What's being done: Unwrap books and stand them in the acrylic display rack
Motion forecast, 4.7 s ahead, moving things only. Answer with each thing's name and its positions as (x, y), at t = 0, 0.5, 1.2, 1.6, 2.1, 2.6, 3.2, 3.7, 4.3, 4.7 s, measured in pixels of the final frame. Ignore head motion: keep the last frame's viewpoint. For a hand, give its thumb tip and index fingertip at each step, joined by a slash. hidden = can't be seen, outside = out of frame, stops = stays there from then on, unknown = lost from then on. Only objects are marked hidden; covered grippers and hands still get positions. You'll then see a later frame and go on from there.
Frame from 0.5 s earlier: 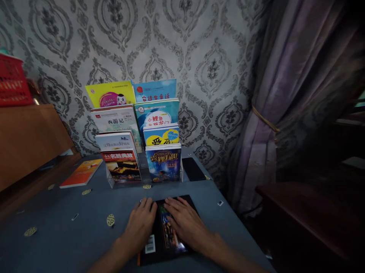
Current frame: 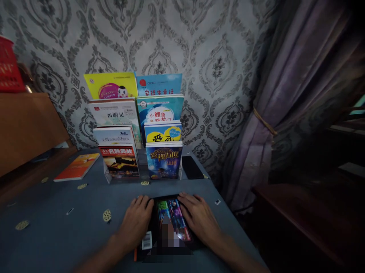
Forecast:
black and orange animal book with a lion cover: (165, 226) (166, 224) (155, 254) (146, 259) (155, 264) (156, 255) (152, 239) (150, 240) (154, 237) (155, 237)
left hand: (145, 208)/(154, 202) (144, 204)/(146, 206) (143, 208)/(150, 201) (151, 229)/(158, 218) (165, 245)/(174, 230) outside outside outside (171, 241)/(172, 219) (171, 237)/(172, 216)
right hand: (183, 204)/(174, 198) (184, 202)/(178, 197) (171, 220)/(168, 218) (168, 223)/(161, 220) (175, 212)/(168, 210) (178, 207)/(176, 211) (153, 215)/(148, 211) (155, 207)/(149, 197) (183, 207)/(174, 201) (184, 207)/(175, 197)

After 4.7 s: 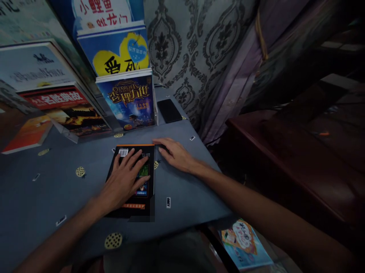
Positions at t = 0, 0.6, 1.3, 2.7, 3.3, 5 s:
black and orange animal book with a lion cover: (132, 177) (135, 171) (132, 170) (130, 172) (132, 169) (130, 171)
left hand: (148, 174)/(148, 158) (147, 165)/(152, 153) (139, 158)/(148, 152) (158, 164)/(151, 155) (161, 164)/(155, 154) (105, 196)/(125, 181)
right hand: (159, 148)/(150, 141) (157, 170)/(147, 166) (124, 246)/(113, 227) (164, 136)/(158, 138) (169, 132)/(163, 134) (159, 150)/(157, 152)

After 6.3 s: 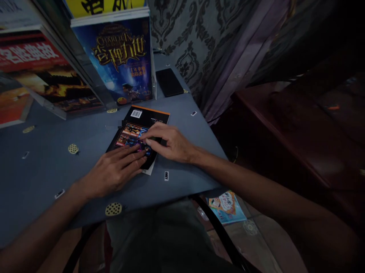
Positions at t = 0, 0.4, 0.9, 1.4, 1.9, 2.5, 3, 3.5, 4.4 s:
black and orange animal book with a lion cover: (137, 137) (136, 141) (135, 140) (137, 139) (135, 142) (121, 143) (118, 143) (128, 147) (130, 146)
left hand: (140, 168)/(148, 161) (140, 170)/(146, 162) (138, 171)/(147, 161) (123, 144)/(123, 133) (112, 135)/(111, 126) (100, 137)/(105, 116) (82, 150)/(102, 146) (102, 145)/(109, 136) (109, 139)/(110, 129)
right hand: (147, 140)/(139, 140) (143, 159)/(138, 163) (142, 173)/(147, 182) (160, 130)/(157, 133) (157, 132)/(157, 136) (151, 118)/(150, 113) (134, 119)/(135, 127) (144, 130)/(142, 126) (137, 126)/(139, 113)

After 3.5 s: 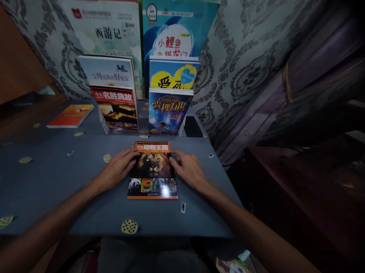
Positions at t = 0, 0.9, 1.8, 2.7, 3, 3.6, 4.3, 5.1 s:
black and orange animal book with a lion cover: (153, 168) (153, 169) (150, 167) (154, 159) (154, 153) (146, 147) (120, 128) (109, 103)
left hand: (134, 161)/(140, 155) (140, 157)/(141, 150) (133, 148)/(137, 142) (121, 151)/(131, 153) (122, 152)/(128, 158) (124, 145)/(130, 141) (102, 124)/(109, 127) (86, 99)/(92, 109)
right hand: (170, 159)/(168, 154) (163, 153)/(165, 143) (163, 148)/(161, 144) (164, 166)/(157, 155) (169, 162)/(162, 156) (165, 155)/(160, 157) (138, 132)/(133, 130) (130, 103)/(126, 103)

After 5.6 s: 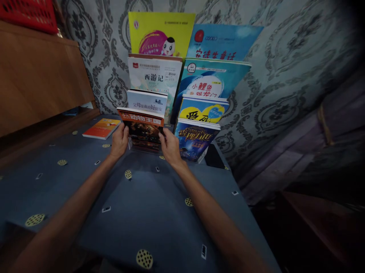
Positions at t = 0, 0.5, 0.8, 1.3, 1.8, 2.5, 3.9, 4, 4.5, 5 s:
left hand: (128, 126)/(128, 133) (130, 131)/(130, 129) (131, 131)/(129, 126) (131, 131)/(131, 130) (131, 130)/(132, 131) (131, 130)/(132, 131) (133, 128)/(130, 120) stops
right hand: (160, 133)/(156, 132) (159, 138)/(157, 138) (161, 138)/(160, 134) (162, 138)/(158, 135) (163, 138)/(158, 134) (163, 139)/(159, 133) (160, 139)/(163, 128) stops

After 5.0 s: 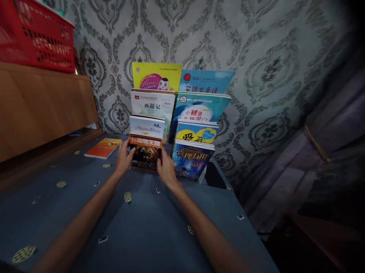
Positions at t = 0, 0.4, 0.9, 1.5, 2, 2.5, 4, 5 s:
left hand: (134, 147)/(132, 141) (133, 148)/(132, 140) (132, 150)/(130, 140) (135, 155)/(130, 143) (135, 148)/(133, 136) (133, 148)/(134, 137) (130, 141)/(131, 143) (130, 141)/(131, 143)
right hand: (159, 159)/(160, 145) (159, 160)/(160, 145) (156, 165)/(162, 150) (152, 172)/(156, 159) (149, 154)/(161, 144) (153, 150)/(160, 141) (155, 156)/(160, 143) (154, 154)/(153, 139)

